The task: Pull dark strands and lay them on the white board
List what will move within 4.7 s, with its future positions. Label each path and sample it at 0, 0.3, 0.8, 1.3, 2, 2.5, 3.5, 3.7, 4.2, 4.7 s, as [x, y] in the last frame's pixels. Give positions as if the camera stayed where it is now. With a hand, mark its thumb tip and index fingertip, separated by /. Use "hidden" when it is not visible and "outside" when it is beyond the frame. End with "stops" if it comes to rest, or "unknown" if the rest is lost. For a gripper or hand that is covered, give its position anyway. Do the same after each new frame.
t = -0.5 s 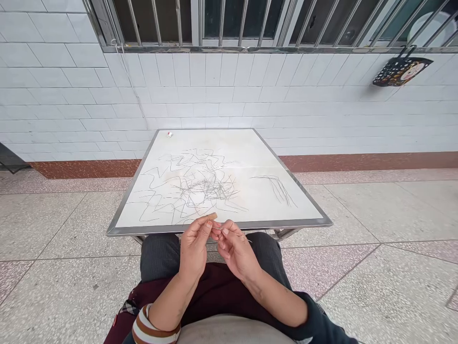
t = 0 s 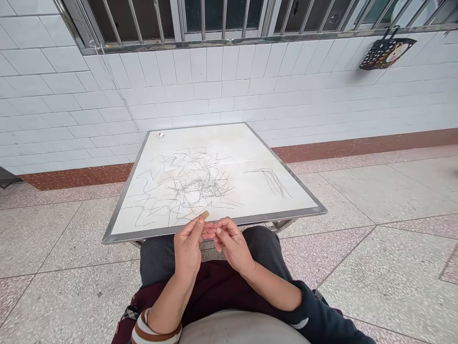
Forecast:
thin dark strand: [214, 230] [214, 231] [215, 236] [214, 237] [215, 234] [218, 233] [220, 238] [222, 233] stops
left hand: [203, 220]/[207, 217] [205, 220]/[209, 216] [213, 229]/[216, 223] [213, 229]/[214, 223] [212, 229]/[213, 218] [218, 234]/[216, 218] [225, 240]/[213, 219] [223, 232]/[213, 215] [216, 229]/[204, 214] [221, 239]/[223, 233]
right hand: [217, 228]/[216, 230] [216, 228]/[214, 230] [219, 238]/[217, 239] [219, 241]/[215, 239] [220, 234]/[217, 235] [220, 230]/[219, 229] [220, 234]/[219, 233] [224, 226]/[223, 228] [225, 222]/[225, 218] [218, 222]/[214, 218]

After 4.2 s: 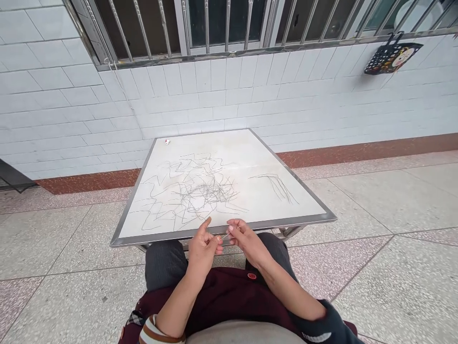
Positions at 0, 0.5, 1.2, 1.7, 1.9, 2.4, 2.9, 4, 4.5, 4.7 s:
thin dark strand: [224, 235] [224, 236] [218, 232] [220, 227] [216, 231] [217, 232] [212, 234] [207, 239] [209, 243] [209, 243]
left hand: [221, 235]/[210, 219] [227, 245]/[228, 238] [206, 223]/[207, 219] [213, 227]/[215, 216] [212, 227]/[212, 213] [209, 233]/[218, 218] [214, 229]/[212, 216] [205, 229]/[203, 215] [206, 232]/[205, 218] [207, 233]/[206, 220]
right hand: [231, 227]/[230, 223] [223, 227]/[219, 223] [223, 230]/[224, 236] [223, 223]/[224, 226] [221, 229]/[219, 226] [220, 233]/[220, 232] [215, 238]/[215, 236] [213, 253]/[210, 247] [215, 254]/[220, 262] [216, 256]/[221, 264]

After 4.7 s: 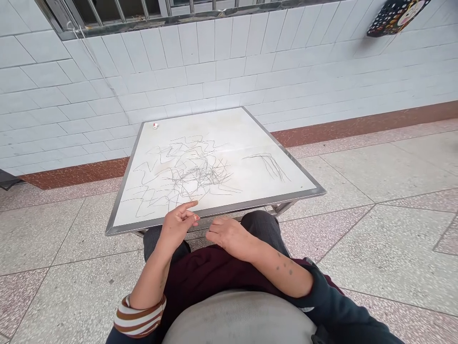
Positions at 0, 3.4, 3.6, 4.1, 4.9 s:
thin dark strand: hidden [272, 157] [270, 151] [259, 161] [228, 197]
right hand: [209, 237]/[214, 244] [277, 156]/[274, 157] [275, 152]/[270, 151] [264, 160]/[260, 164] [235, 196]/[230, 200]

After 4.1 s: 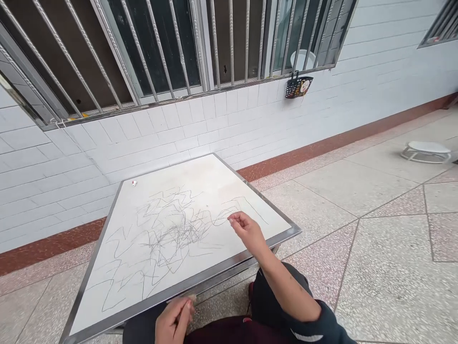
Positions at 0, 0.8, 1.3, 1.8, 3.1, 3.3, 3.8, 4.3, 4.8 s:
thin dark strand: [228, 220] [200, 273] [212, 246] [179, 288] [175, 296] [175, 297] [175, 299] [177, 301] [182, 296]
left hand: [192, 301]/[197, 292] [180, 292]/[188, 270] [165, 283]/[167, 263] [168, 282]/[170, 269] [168, 287]/[167, 270] [170, 289]/[169, 272] [169, 289]/[169, 272] [175, 292]/[176, 275] [180, 293]/[182, 278]
right hand: [232, 219]/[230, 221] [206, 271]/[203, 276] [216, 247]/[216, 248] [180, 293]/[183, 284] [178, 299]/[181, 298] [177, 300]/[180, 298] [183, 301]/[177, 304] [182, 306]/[176, 310] [184, 301]/[184, 300]

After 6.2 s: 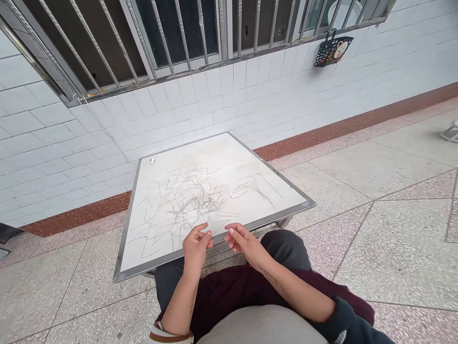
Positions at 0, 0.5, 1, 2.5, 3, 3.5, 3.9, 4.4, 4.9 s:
thin dark strand: [218, 234] [206, 220] [205, 221] hidden hidden hidden hidden hidden hidden
thin dark strand: hidden hidden hidden [260, 185] [259, 182] [252, 189] [238, 225] [223, 241] [209, 243]
left hand: [212, 231]/[209, 225] [204, 218]/[205, 220] [206, 220]/[201, 218] unknown
right hand: [230, 229]/[226, 230] [229, 233]/[228, 238] [232, 232]/[231, 236] [263, 186]/[261, 188] [261, 183]/[260, 183] [254, 187]/[252, 189] [242, 222]/[238, 225] [234, 246]/[225, 241] [225, 256]/[211, 242]

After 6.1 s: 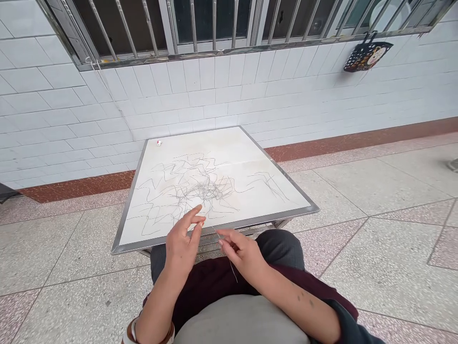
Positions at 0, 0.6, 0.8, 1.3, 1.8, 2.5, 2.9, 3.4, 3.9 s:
thin dark strand: [219, 239] [216, 239] [214, 243] [214, 244] [214, 244] [214, 245] [219, 248] stops
left hand: [199, 223]/[199, 207] [213, 236]/[212, 229] [206, 231]/[207, 228] [210, 235]/[209, 229] [211, 235]/[209, 228] [213, 239]/[211, 229] [214, 238]/[216, 234] [209, 239]/[209, 236] [207, 235]/[210, 232]
right hand: [223, 242]/[216, 234] [219, 244]/[217, 246] [217, 250]/[213, 245] [218, 249]/[215, 249] [217, 249]/[215, 249] [219, 251]/[214, 252] [224, 251]/[221, 252] stops

